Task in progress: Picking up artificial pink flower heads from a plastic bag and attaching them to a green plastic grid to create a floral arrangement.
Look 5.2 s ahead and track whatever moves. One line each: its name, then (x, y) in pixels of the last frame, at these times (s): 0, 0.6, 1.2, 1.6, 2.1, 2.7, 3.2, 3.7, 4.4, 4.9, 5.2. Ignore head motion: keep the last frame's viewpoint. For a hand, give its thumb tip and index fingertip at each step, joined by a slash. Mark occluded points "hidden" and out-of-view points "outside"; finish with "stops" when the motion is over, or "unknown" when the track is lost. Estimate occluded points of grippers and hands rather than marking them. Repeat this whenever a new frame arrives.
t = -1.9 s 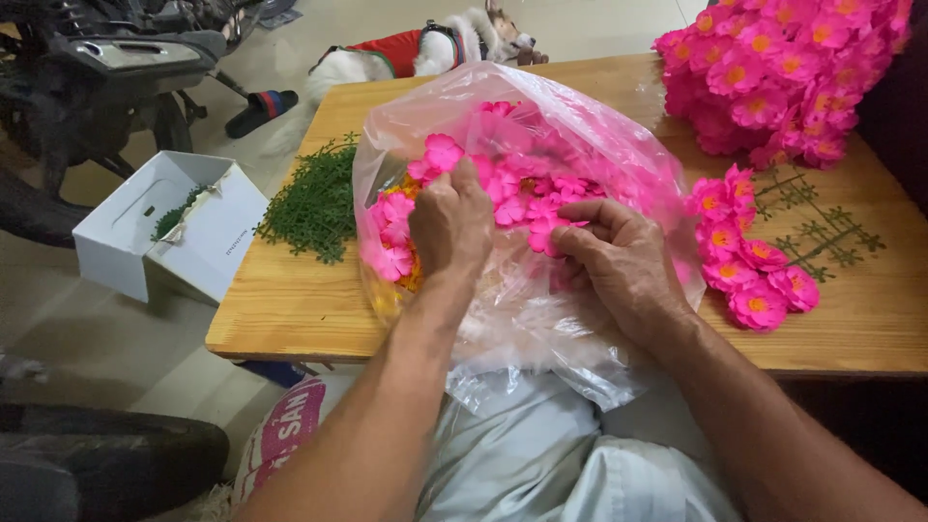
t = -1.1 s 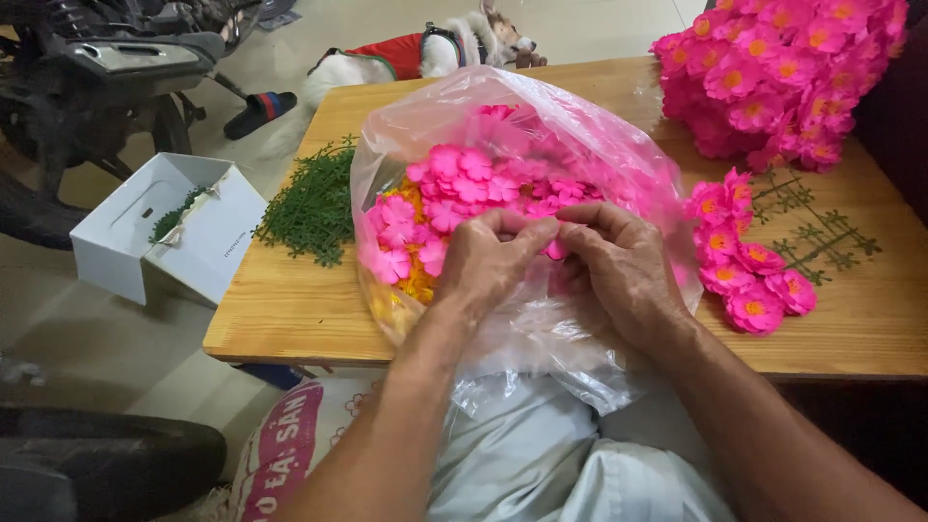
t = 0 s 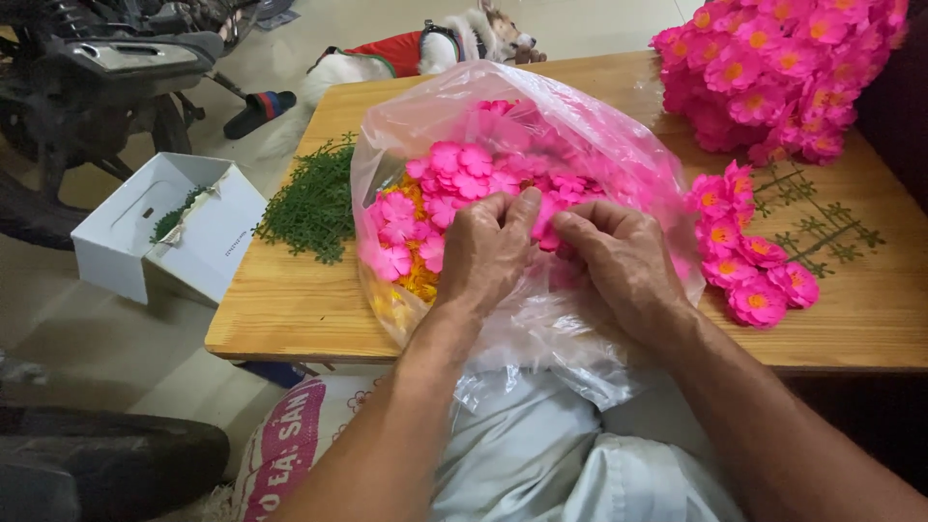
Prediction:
left hand: (531, 194)/(535, 227) (528, 205)/(528, 222) (451, 128)/(445, 150) (560, 225)/(551, 240) (517, 203)/(526, 227) (553, 209)/(552, 232) (503, 172)/(516, 207) (496, 149)/(488, 175) (519, 194)/(525, 205) (473, 146)/(481, 163) (464, 138)/(462, 165)
right hand: (550, 215)/(548, 228) (550, 218)/(549, 228) (551, 218)/(545, 223) (561, 224)/(557, 202) (548, 234)/(553, 201) (547, 213)/(545, 229) (552, 209)/(546, 231) (566, 215)/(554, 217) (551, 235)/(550, 214) (550, 233)/(550, 211) (553, 231)/(556, 208)

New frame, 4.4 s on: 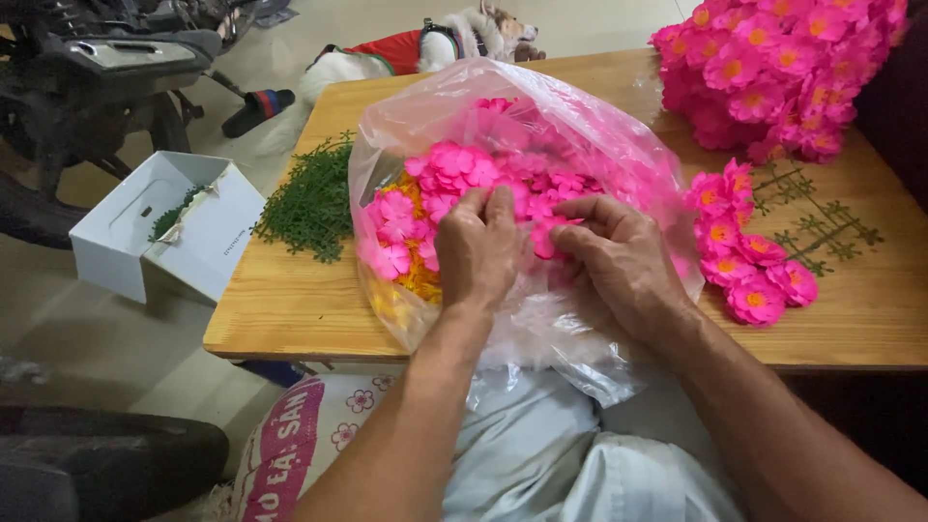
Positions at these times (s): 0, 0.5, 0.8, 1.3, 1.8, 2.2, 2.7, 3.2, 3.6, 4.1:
left hand: (516, 194)/(522, 205) (470, 146)/(479, 163) (461, 138)/(460, 165) (531, 212)/(529, 236) (535, 212)/(535, 234) (526, 197)/(533, 227) (495, 194)/(503, 221) (474, 103)/(465, 129) (556, 205)/(546, 213) (538, 206)/(540, 234)
right hand: (549, 235)/(547, 214) (548, 233)/(548, 211) (550, 231)/(554, 208) (545, 226)/(541, 203) (549, 233)/(548, 214) (529, 232)/(532, 221) (547, 228)/(553, 224) (549, 228)/(553, 230) (558, 220)/(562, 221) (540, 220)/(542, 225)

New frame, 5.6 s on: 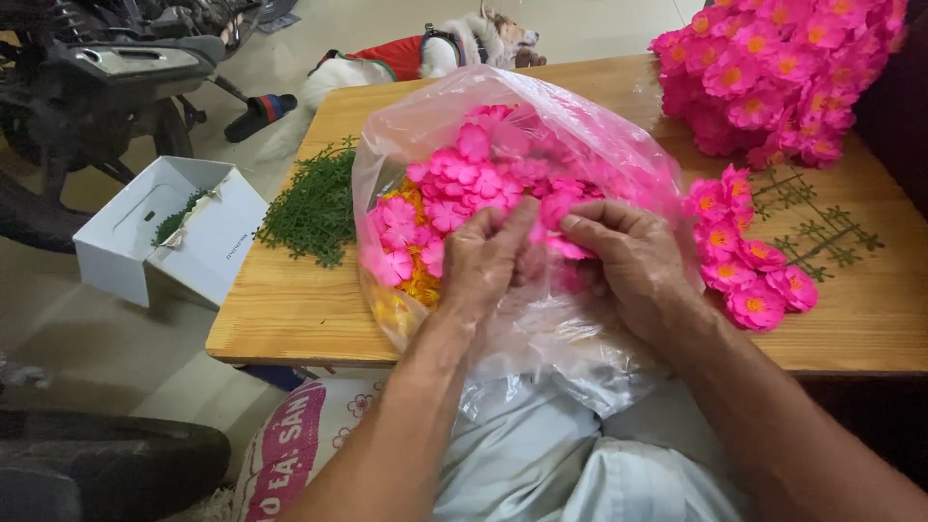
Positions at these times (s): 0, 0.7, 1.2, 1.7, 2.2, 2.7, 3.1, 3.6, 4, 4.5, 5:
stack of pink fabric petals: (558, 232) (552, 258) (563, 254) (548, 240) (552, 245) (547, 236) (554, 239) stops
left hand: (540, 197)/(528, 237) (493, 173)/(497, 191) (570, 241)/(559, 254) (532, 230)/(530, 249) (538, 240)/(540, 259) (534, 229)/(537, 258) (548, 234)/(551, 253) (544, 240)/(550, 256) (548, 235)/(552, 254) (539, 239)/(552, 252) (540, 248)/(553, 261)
right hand: (563, 222)/(565, 222) (543, 228)/(547, 211) (566, 212)/(563, 205) (562, 218)/(556, 232) (548, 231)/(555, 230) (557, 225)/(560, 216) (547, 229)/(554, 221) (546, 234)/(554, 225) (546, 231)/(553, 223) (542, 231)/(551, 224) (536, 230)/(546, 224)

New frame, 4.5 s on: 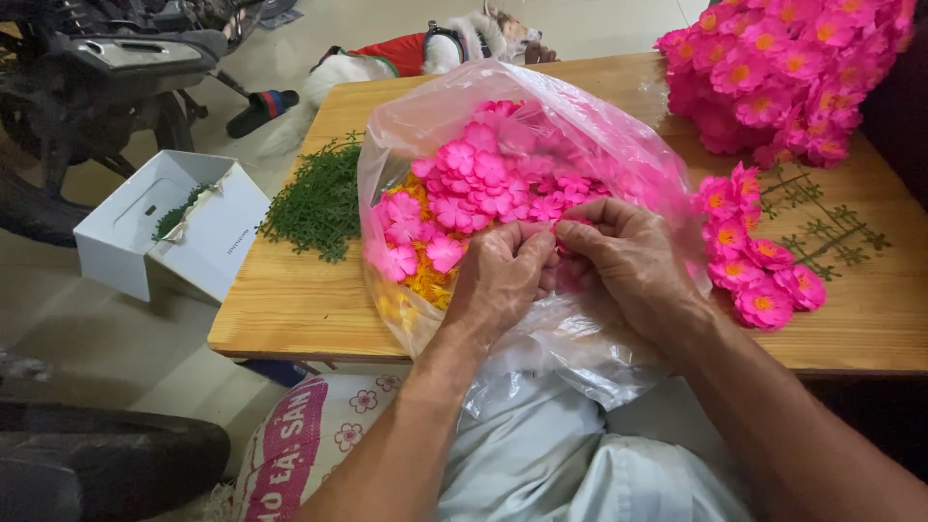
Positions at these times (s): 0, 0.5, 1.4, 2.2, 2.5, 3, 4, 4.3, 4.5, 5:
stack of pink fabric petals: (557, 238) (556, 239) (548, 233) (550, 236) (550, 261) (570, 232) hidden hidden hidden hidden
left hand: (544, 235)/(557, 248) (546, 243)/(559, 257) (538, 239)/(553, 254) (539, 244)/(551, 248) (537, 236)/(548, 251) (539, 241)/(556, 254) (434, 172)/(441, 157) (548, 219)/(559, 202) (529, 219)/(532, 194) (542, 201)/(547, 188)
right hand: (547, 226)/(557, 220) (541, 226)/(551, 220) (539, 231)/(546, 232) (548, 227)/(553, 234) (536, 238)/(546, 246) (584, 206)/(580, 212) (534, 190)/(524, 182) (613, 195)/(595, 183) (623, 209)/(604, 196) (602, 195)/(600, 183)

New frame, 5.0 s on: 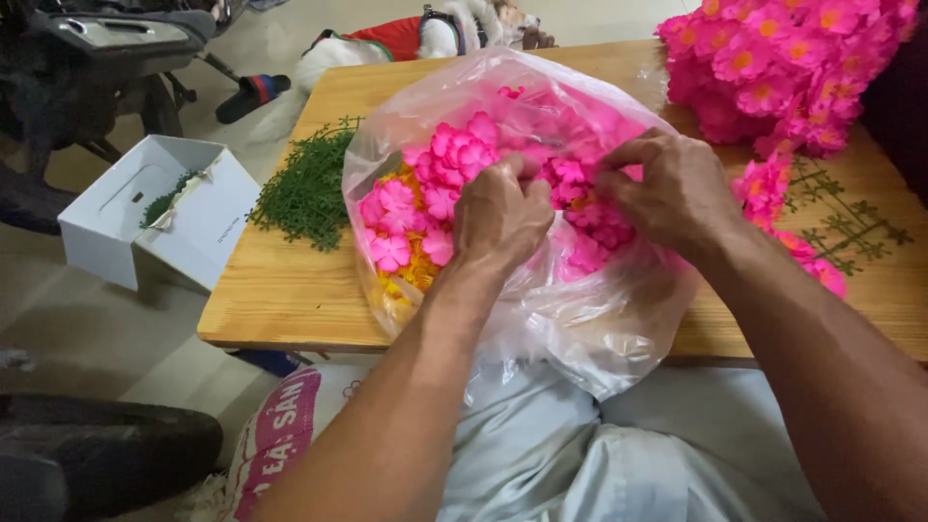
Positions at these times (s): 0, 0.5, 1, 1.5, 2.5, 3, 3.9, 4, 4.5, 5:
pink fabric flower petal: hidden (580, 174) (569, 191) (394, 196) hidden hidden hidden hidden hidden hidden
left hand: (540, 188)/(545, 174) (569, 176)/(575, 185) (563, 189)/(564, 189) (396, 203)/(404, 184) (575, 168)/(577, 181) (483, 197)/(500, 201) (498, 190)/(512, 193) (499, 190)/(511, 191) (560, 221)/(572, 231) (481, 212)/(495, 221)
right hand: (601, 182)/(598, 170) (620, 179)/(614, 147) (584, 185)/(584, 180) (606, 178)/(594, 167) (607, 156)/(609, 170) (527, 212)/(542, 198) (631, 165)/(625, 169) (630, 179)/(621, 183) (649, 150)/(645, 146) (618, 181)/(620, 168)

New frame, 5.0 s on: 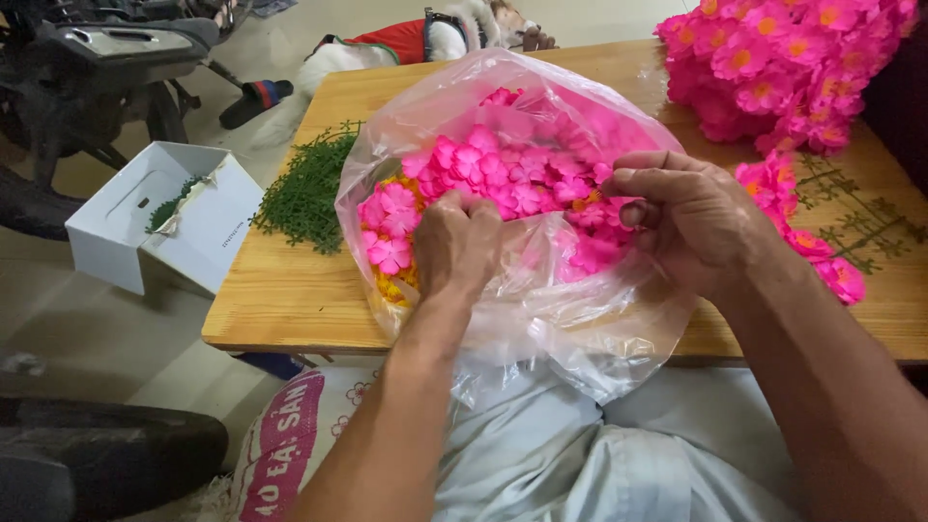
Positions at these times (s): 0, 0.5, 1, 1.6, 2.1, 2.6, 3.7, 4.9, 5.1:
left hand: (480, 215)/(494, 224) (537, 177)/(550, 165) (607, 262)/(585, 240) (579, 249)/(573, 235) (582, 250)/(576, 256) (575, 234)/(592, 216) (548, 203)/(524, 214) (523, 173)/(536, 167) (525, 169)/(538, 173)
right hand: (615, 183)/(617, 170) (636, 178)/(638, 157) (618, 180)/(617, 174) (519, 177)/(513, 168) (579, 193)/(566, 173) (598, 190)/(597, 183) (618, 176)/(609, 181) (559, 178)/(568, 178) (586, 149)/(586, 157)

